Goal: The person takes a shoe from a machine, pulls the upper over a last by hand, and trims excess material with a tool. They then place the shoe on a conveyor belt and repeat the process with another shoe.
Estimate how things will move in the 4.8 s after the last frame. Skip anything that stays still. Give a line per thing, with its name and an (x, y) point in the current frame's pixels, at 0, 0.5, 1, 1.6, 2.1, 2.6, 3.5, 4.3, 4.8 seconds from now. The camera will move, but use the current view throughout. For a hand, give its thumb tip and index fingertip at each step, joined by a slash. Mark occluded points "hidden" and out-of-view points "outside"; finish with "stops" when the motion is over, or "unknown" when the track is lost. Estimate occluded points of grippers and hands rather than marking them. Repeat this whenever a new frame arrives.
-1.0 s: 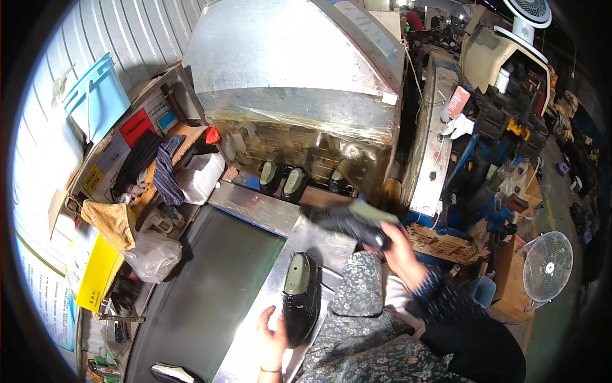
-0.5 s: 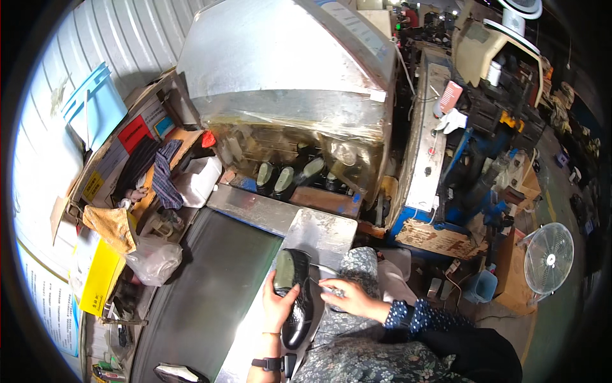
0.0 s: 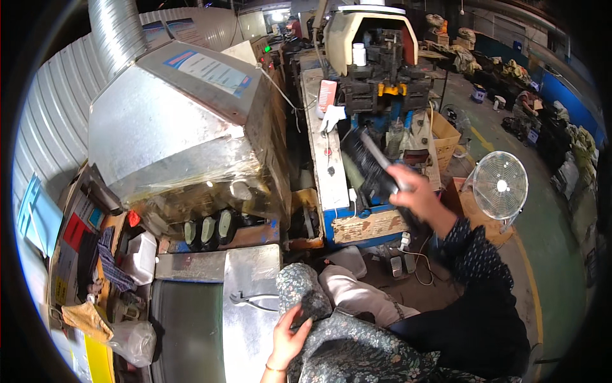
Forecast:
black shoe with white insole: (381, 172) (417, 122) (416, 120) (419, 121) (410, 127) (407, 125) hidden (411, 132) (411, 132)
black shoe with white insole: hidden hidden hidden hidden hidden hidden outside (292, 316) (304, 317)
left hand: (308, 323)/(298, 308) (312, 327)/(308, 319) (337, 323)/(332, 314) (337, 325)/(332, 316) (339, 326)/(333, 317) (335, 327)/(330, 318) outside (316, 340)/(278, 305) (277, 278)/(288, 276)
right hand: (395, 198)/(389, 170) (415, 127)/(414, 112) (410, 126)/(410, 112) (415, 127)/(413, 113) (404, 142)/(403, 121) (400, 140)/(400, 117) (373, 147)/(366, 140) (280, 268)/(275, 256) (287, 296)/(286, 290)

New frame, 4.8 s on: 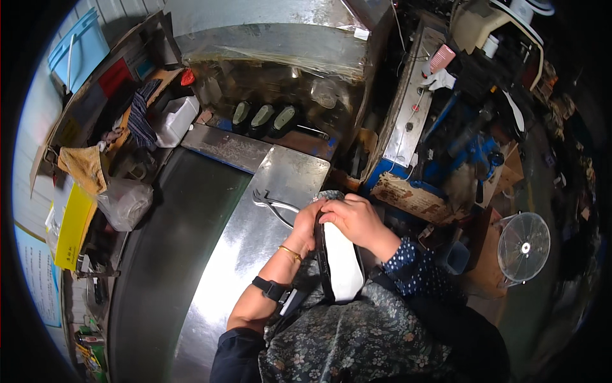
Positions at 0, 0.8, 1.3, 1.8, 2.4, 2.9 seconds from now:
black shoe with white insole: (339, 251) (333, 261) (338, 258) (315, 245) (332, 260) (347, 291)
left hand: (319, 195)/(330, 200) (330, 231)/(320, 210) (330, 233)/(327, 205) (303, 211)/(292, 220) (267, 205)/(286, 206) (357, 286)/(356, 270)
right hand: (325, 218)/(327, 212) (348, 232)/(334, 247) (339, 255)/(344, 235) (320, 247)/(333, 222) (351, 269)/(327, 233) (353, 258)/(352, 261)

